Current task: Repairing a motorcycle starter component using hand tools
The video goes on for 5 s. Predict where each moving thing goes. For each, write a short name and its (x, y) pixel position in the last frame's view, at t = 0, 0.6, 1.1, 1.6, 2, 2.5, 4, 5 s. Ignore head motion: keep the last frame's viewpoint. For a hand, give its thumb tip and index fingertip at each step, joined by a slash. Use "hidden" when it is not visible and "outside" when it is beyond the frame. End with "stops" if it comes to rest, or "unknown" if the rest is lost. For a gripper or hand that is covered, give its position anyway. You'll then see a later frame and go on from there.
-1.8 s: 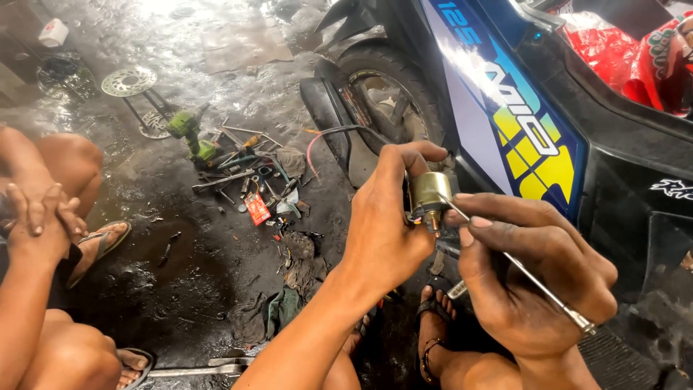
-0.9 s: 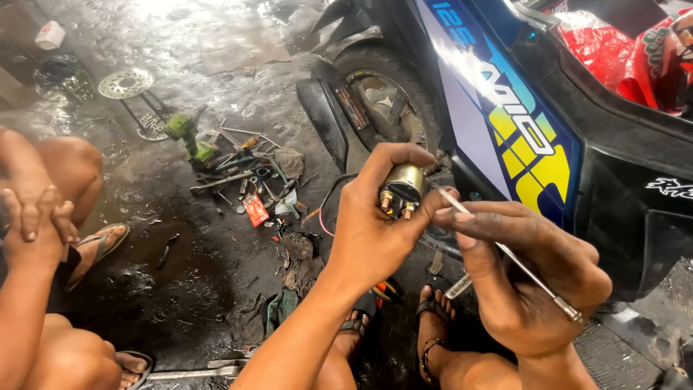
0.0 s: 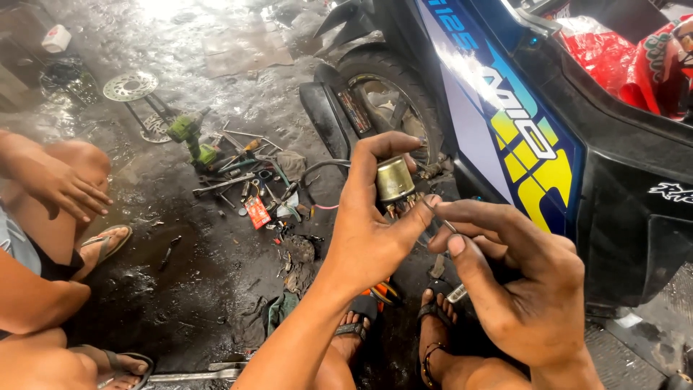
thin metal spoke: (455, 232) (448, 234) (462, 245) (420, 197) (417, 199) (414, 201) (427, 202) (429, 203)
left hand: (430, 200)/(415, 147) (428, 203)/(418, 149) (431, 189)/(415, 151) (431, 192)/(416, 154) (422, 194)/(409, 153) (406, 198)/(405, 148) (409, 162)/(407, 149) (410, 161)/(408, 151)
right hand: (455, 235)/(448, 210) (447, 234)/(429, 212) (440, 225)/(426, 209) (446, 225)/(425, 207) (445, 221)/(424, 200) (423, 212)/(414, 197) (431, 211)/(432, 198) (434, 210)/(428, 192)

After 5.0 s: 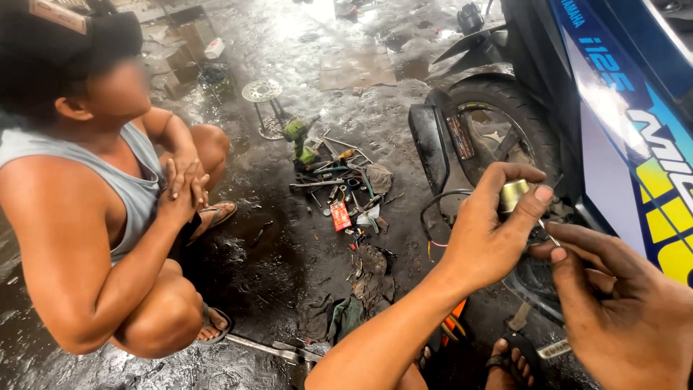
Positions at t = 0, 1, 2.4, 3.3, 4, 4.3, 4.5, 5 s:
brass starter solenoid with wires: (514, 199) (525, 199) (544, 230) (536, 203) (574, 238) stops
thin metal spoke: (553, 239) (559, 235) (630, 248) hidden hidden hidden hidden hidden
left hand: (545, 192)/(539, 183) (550, 193)/(547, 185) (546, 191)/(564, 202) (579, 228)/(547, 169) (617, 282)/(589, 212) (617, 289)/(589, 212) (620, 285)/(597, 214) (615, 285)/(588, 215)
right hand: (559, 247)/(553, 228) (561, 238)/(561, 220) (608, 268)/(593, 231) (675, 222)/(626, 216) (585, 255)/(569, 218) (587, 269)/(585, 214) (595, 274)/(582, 211) (592, 276)/(576, 217)

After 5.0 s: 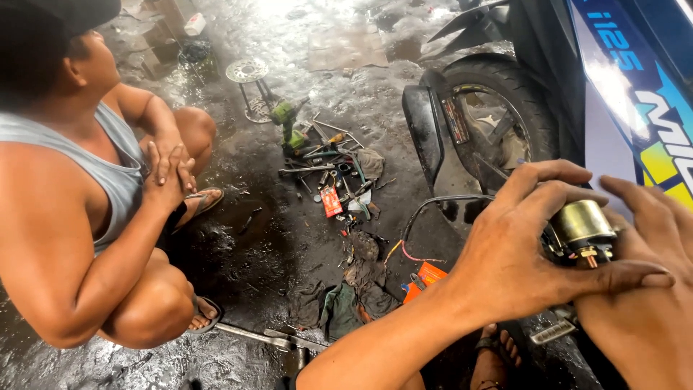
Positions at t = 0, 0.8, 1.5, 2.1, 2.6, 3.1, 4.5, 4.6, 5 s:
brass starter solenoid with wires: (583, 230) (578, 221) (556, 192) hidden hidden hidden hidden hidden hidden
thin metal spoke: hidden (656, 226) (657, 184) (564, 321) hidden hidden hidden hidden hidden
left hand: (634, 279)/(599, 202) (628, 268)/(596, 198) (539, 175)/(567, 177) (554, 264)/(526, 259) (567, 327)/(519, 309) (541, 323)/(499, 312) (190, 181)/(192, 160) (190, 181)/(193, 160) (188, 186)/(194, 160)
right hand: (596, 265)/(581, 204) (623, 229)/(588, 206) outside/(663, 199) (557, 300)/(539, 286) unknown

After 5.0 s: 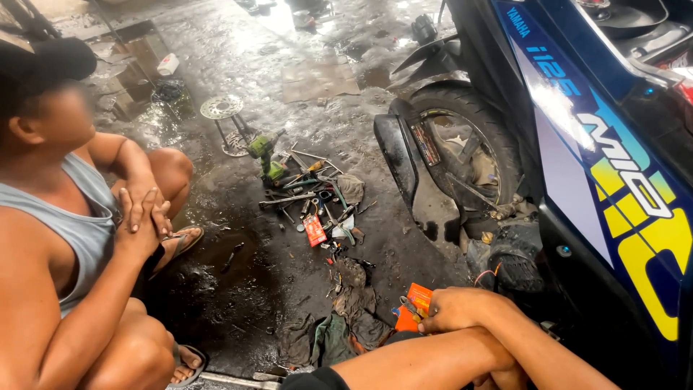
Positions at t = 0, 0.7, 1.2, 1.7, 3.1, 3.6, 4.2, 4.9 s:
left hand: (166, 228)/(171, 201) (166, 226)/(170, 199) (168, 231)/(169, 201) (166, 226)/(170, 198) (165, 228)/(170, 197) (171, 228)/(175, 198) (221, 246)/(227, 214) (559, 383)/(557, 354)
right hand: (421, 330)/(426, 322) (418, 327)/(427, 318) (418, 326)/(427, 320) (417, 325)/(427, 318) (418, 324)/(429, 318) (422, 323)/(428, 316) (421, 318)/(436, 315) (450, 257)/(450, 259)

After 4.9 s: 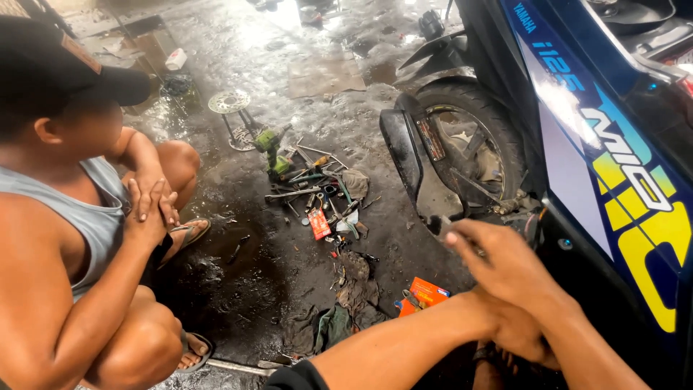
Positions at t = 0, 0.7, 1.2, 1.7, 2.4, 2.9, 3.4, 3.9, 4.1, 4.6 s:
brass starter solenoid with wires: hidden (507, 229) (501, 217) (516, 221) (529, 225) (528, 223) (510, 218) (506, 210) (498, 208) (511, 250)
thin metal spoke: hidden (619, 251) (597, 258) (630, 257) (647, 248) (636, 254) (590, 270) (584, 265) (562, 267) (577, 245)
left hand: (551, 366)/(550, 341) (537, 248)/(517, 208) (532, 224)/(521, 193) (542, 224)/(536, 216) (564, 243)/(547, 204) (565, 249)/(544, 197) (528, 244)/(527, 195) (523, 214)/(522, 185) (511, 210)/(514, 189) (513, 226)/(516, 243)
right hand: (447, 243)/(448, 246) (587, 238)/(583, 211) (571, 244)/(564, 221) (591, 235)/(583, 226) (606, 236)/(597, 231) (587, 236)/(583, 234) (553, 253)/(544, 246) (545, 245)/(537, 238) (535, 245)/(523, 238) (530, 238)/(523, 234)

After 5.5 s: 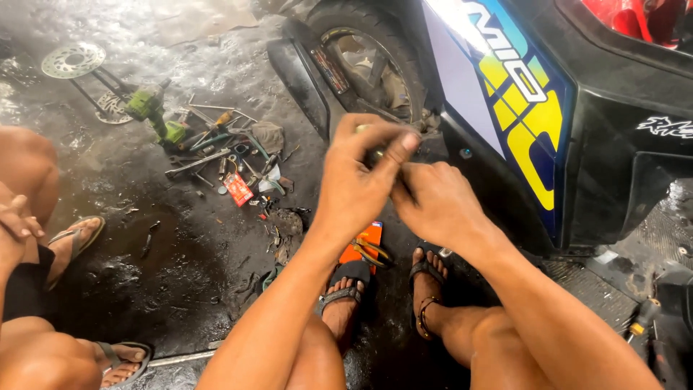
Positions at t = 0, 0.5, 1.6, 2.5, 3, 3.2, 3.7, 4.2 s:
brass starter solenoid with wires: (372, 146) (283, 139) (333, 147) (543, 297) (515, 241) (492, 203) (467, 241) (461, 245)
yellow-handled pliers: (368, 250) (368, 250) (357, 262) (592, 359) (571, 274) (556, 273) (579, 244) (566, 250)
left hand: (418, 142)/(420, 131) (314, 115)/(318, 121) (365, 130)/(359, 135) (608, 295)/(584, 278) (593, 245)/(552, 213) (521, 231)/(510, 187) (477, 259)/(484, 232) (458, 257)/(477, 242)
right hand: (393, 184)/(414, 200) (347, 203)/(354, 173) (353, 239)/(352, 256) (528, 301)/(533, 294) (518, 224)/(527, 225) (517, 230)/(521, 226) (541, 220)/(539, 214) (527, 231)/(534, 231)

